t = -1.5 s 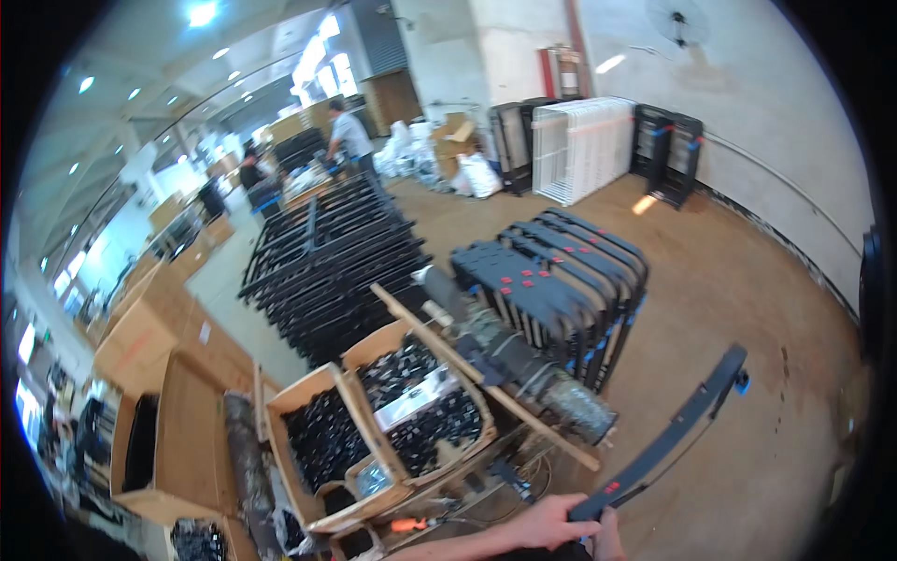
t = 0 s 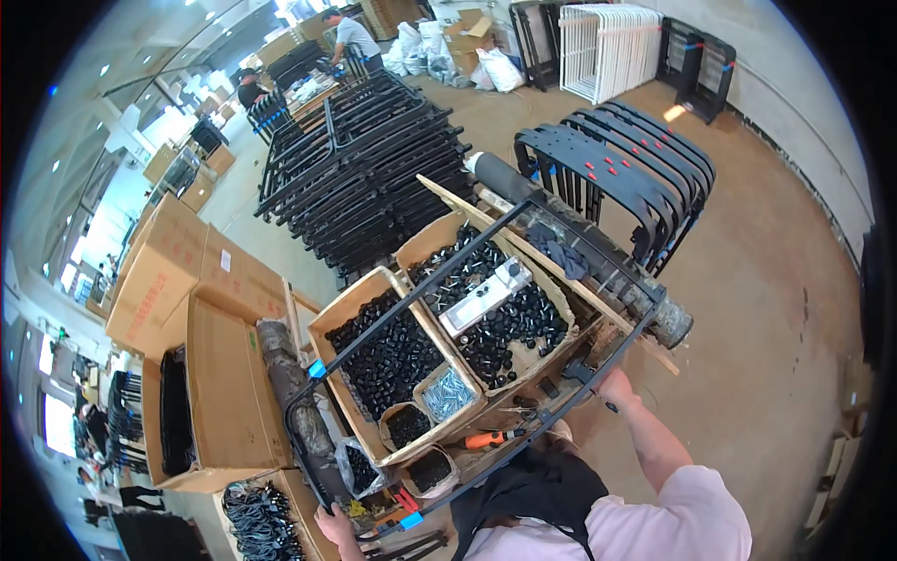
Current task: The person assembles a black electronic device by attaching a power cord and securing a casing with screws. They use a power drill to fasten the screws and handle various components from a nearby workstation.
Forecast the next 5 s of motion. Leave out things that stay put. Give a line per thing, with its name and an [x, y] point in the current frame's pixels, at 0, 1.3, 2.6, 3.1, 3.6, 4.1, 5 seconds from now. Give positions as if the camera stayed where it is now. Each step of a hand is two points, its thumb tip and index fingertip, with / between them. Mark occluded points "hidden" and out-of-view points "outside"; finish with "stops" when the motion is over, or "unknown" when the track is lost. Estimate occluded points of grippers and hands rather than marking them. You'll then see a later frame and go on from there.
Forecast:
black pneumatic drill: [583, 376] [666, 302] [680, 299] [580, 216] [531, 188] [535, 193] [542, 182]
left hand: [334, 506]/[320, 506] [699, 260]/[700, 275] [700, 268]/[699, 275] [573, 164]/[581, 174] [523, 142]/[529, 149] [522, 146]/[528, 153] [521, 135]/[527, 142]
right hand: [594, 388]/[603, 371] [694, 301]/[701, 315] [687, 310]/[690, 312] [581, 200]/[590, 207] [532, 171]/[543, 176] [531, 177]/[540, 183] [532, 172]/[535, 173]

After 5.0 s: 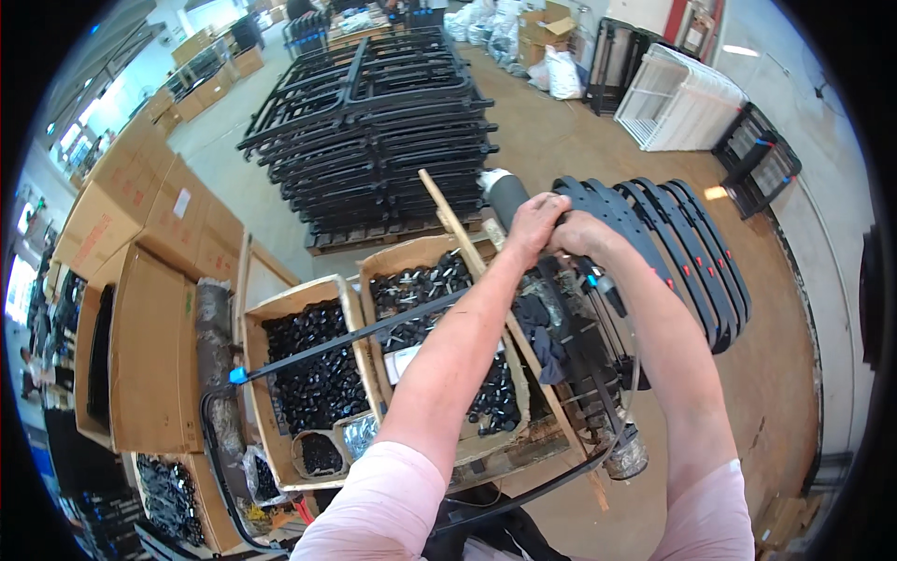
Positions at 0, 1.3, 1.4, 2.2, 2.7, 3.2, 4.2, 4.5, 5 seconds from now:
black pneumatic drill: [561, 233] [350, 310] [351, 309] [340, 304] [412, 521] [435, 557] [441, 550] [447, 552] outside
left hand: [566, 197]/[570, 207] [339, 278]/[350, 283] [339, 279]/[350, 282] [328, 271]/[339, 276] [410, 509]/[422, 503] [440, 551]/[446, 544] [444, 541]/[450, 536] [451, 549]/[458, 540] outside/[423, 556]
right hand: [558, 248]/[561, 249] [347, 326]/[368, 331] [343, 330]/[370, 331] [348, 330]/[353, 326] [410, 539]/[446, 536] outside outside/[460, 554] outside/[456, 551] outside/[436, 546]

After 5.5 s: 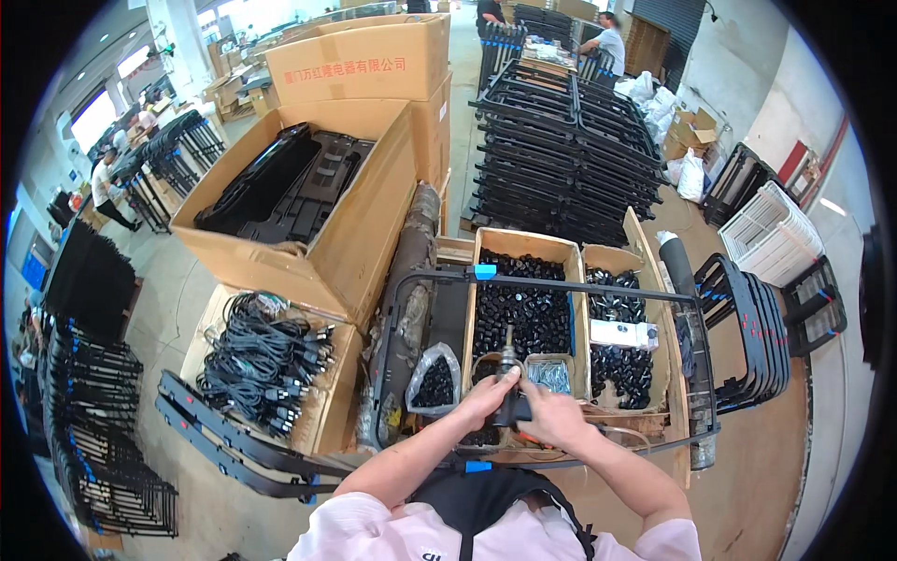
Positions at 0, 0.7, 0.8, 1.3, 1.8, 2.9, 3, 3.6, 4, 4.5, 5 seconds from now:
black pneumatic drill: [510, 398] [479, 341] [477, 339] [481, 335] [478, 330] [492, 339] stops
left hand: [512, 367]/[515, 383] [478, 316]/[470, 334] [477, 315]/[469, 333] [481, 312]/[460, 321] [482, 309]/[460, 316] [495, 324]/[470, 327] [496, 323]/[471, 326] [495, 321]/[472, 322] [497, 318]/[472, 317] stops
right hand: [521, 426]/[527, 384] [485, 361]/[489, 326] [483, 359]/[489, 324] [478, 356]/[491, 317] [477, 351]/[484, 325] [495, 364]/[502, 331] [496, 363]/[503, 330] [497, 361]/[505, 326] [498, 357]/[506, 322] [497, 351]/[503, 319] [496, 356]/[499, 331]

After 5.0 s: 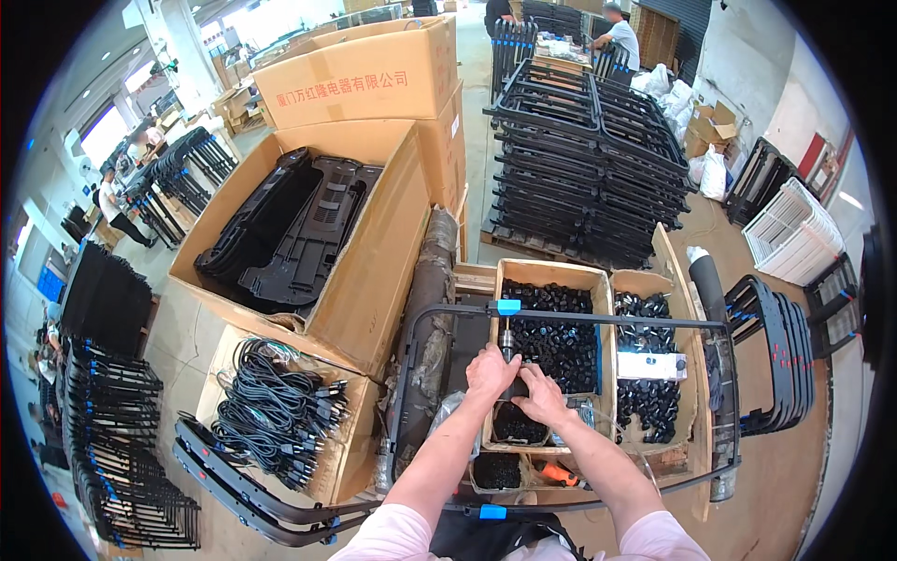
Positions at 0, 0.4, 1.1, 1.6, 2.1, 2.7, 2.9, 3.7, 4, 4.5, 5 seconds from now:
black pneumatic drill: [513, 376] [514, 378] [523, 479] [475, 560] [474, 549] [475, 544] [477, 543] [472, 544] [471, 547] [488, 550] [490, 544]
left hand: [518, 358]/[492, 355] [519, 362]/[493, 359] [528, 466]/[514, 467] [477, 550]/[473, 552] [472, 534]/[465, 539] [473, 528]/[465, 532] [475, 528]/[465, 530] [474, 529]/[465, 529] [474, 534]/[466, 535] [492, 538]/[483, 539] [495, 532]/[481, 531]
right hand: [516, 401]/[520, 375] [516, 406]/[519, 377] [526, 510]/[537, 476] outside/[488, 555] outside/[483, 542] outside/[488, 537] outside/[490, 534] outside/[482, 553] outside/[480, 552] outside/[503, 547] outside/[510, 538]

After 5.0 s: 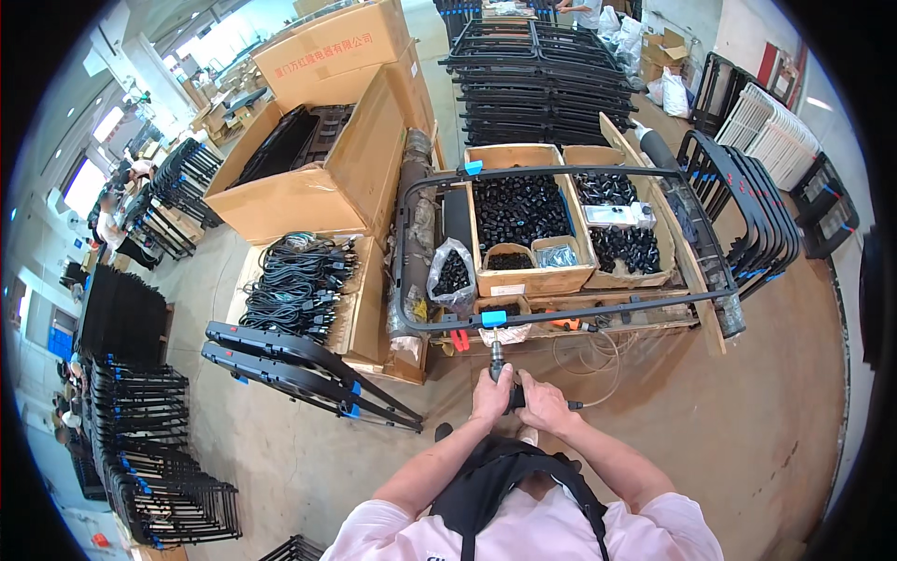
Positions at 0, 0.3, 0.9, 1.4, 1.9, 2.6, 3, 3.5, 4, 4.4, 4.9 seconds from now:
black pneumatic drill: [509, 390] [510, 386] [510, 390] [508, 400] [608, 368] [657, 312] [662, 304] stops
black screw-in foot knob: hidden hidden hidden hidden hidden hidden [633, 259] [640, 258] [662, 168] [665, 170] [669, 175]
black screw-in foot knob: hidden hidden hidden hidden hidden hidden hidden [655, 249] [688, 276] [700, 294] [704, 299]
left hand: [508, 366]/[497, 378] [509, 362]/[495, 373] [511, 365]/[502, 376] [510, 384]/[506, 393] [585, 357]/[582, 354] [628, 284]/[619, 267] [634, 260]/[628, 265] [644, 259]/[644, 260] [666, 172]/[663, 166] [665, 172]/[667, 167] [668, 175]/[673, 172]
right hand: [519, 412]/[525, 372] [519, 408]/[526, 368] [520, 412]/[518, 384] [524, 426]/[519, 397] [606, 397]/[617, 371] [650, 336]/[656, 322] [682, 288]/[680, 284] [661, 249]/[656, 251] [690, 276]/[687, 277] [701, 295]/[700, 296] [704, 301]/[706, 299]

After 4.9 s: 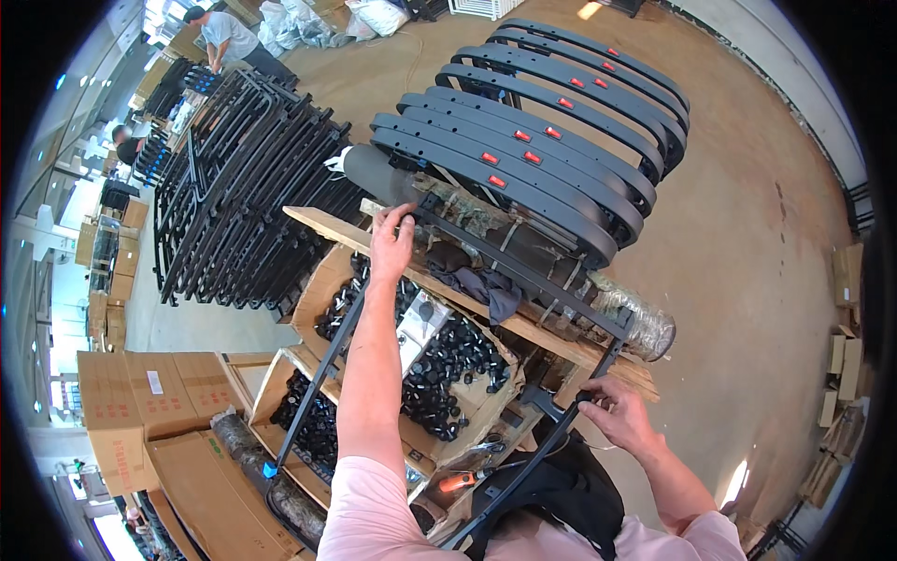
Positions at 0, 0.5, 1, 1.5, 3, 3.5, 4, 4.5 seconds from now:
black screw-in foot knob: [583, 398] [618, 382] [627, 352] [625, 349] [625, 339] [633, 345] [634, 343] [625, 343]
left hand: [407, 222]/[409, 204] [404, 213]/[409, 204] [402, 216]/[409, 202] [412, 215]/[411, 203] [412, 215]/[408, 201] [410, 214]/[408, 202] [411, 212]/[410, 198] [427, 217]/[394, 193]
right hand: [583, 409]/[588, 388] [618, 392]/[622, 373] [633, 364]/[631, 346] [625, 359]/[630, 341] [615, 340]/[638, 323] [644, 368]/[654, 343] [649, 363]/[656, 350] [622, 347]/[643, 336]

